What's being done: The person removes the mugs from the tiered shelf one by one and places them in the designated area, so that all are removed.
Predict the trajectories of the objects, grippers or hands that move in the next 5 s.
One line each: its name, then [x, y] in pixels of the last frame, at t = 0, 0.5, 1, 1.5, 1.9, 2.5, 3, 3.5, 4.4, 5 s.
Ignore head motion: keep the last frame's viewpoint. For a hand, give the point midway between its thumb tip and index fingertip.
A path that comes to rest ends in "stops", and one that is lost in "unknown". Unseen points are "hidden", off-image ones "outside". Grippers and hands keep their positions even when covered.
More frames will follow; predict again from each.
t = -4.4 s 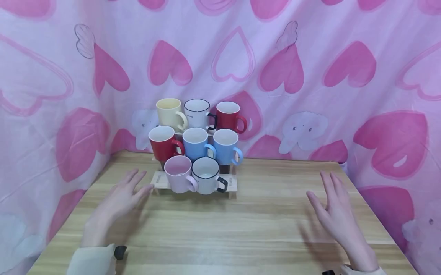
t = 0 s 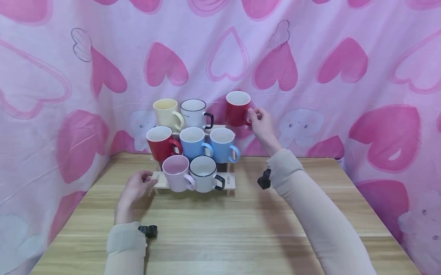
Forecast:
red mug: [238, 108] [252, 113] [255, 132] [254, 149] [251, 153] stops
right hand: [250, 111] [263, 118] [262, 140] [257, 156] [255, 160] [253, 162] [252, 162] [256, 159] [246, 119] [219, 109]

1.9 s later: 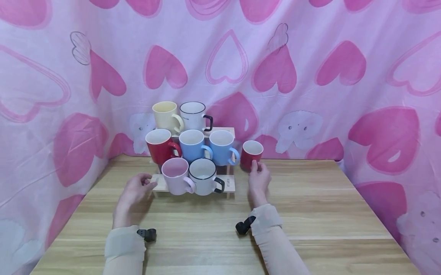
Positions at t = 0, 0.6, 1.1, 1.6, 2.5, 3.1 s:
right hand: [254, 162] [252, 164] [251, 164] [256, 161] [245, 121] [218, 111]

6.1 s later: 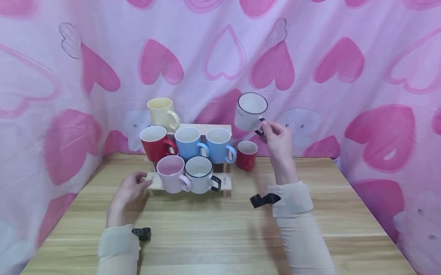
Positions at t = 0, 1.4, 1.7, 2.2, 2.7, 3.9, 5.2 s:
white mug with black rim and handle: [250, 112] [274, 146] [272, 152] [269, 157] stops
right hand: [263, 122] [279, 156] [276, 160] [273, 164] [272, 164] [277, 164] [235, 148]

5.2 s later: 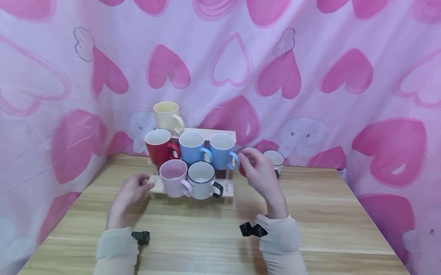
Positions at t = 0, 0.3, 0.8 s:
right hand: [238, 155] [211, 145] [178, 120]

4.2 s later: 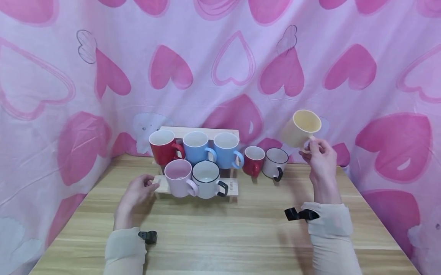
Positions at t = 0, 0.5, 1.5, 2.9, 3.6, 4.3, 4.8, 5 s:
pale yellow mug: [301, 128] [311, 153] [298, 165] stops
right hand: [310, 140] [319, 163] [304, 173] [305, 173] [292, 157] [259, 151] [242, 153] [240, 154]

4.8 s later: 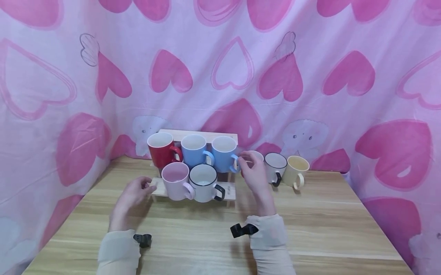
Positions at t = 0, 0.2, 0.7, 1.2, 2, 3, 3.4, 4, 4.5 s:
light blue mug: [225, 154] [225, 154] [224, 154] [224, 154] [226, 153] [271, 138] [297, 141] [318, 150] [323, 155]
right hand: [239, 156] [237, 158] [235, 162] [236, 163] [238, 161] [284, 151] [313, 154] [331, 162] [336, 167]

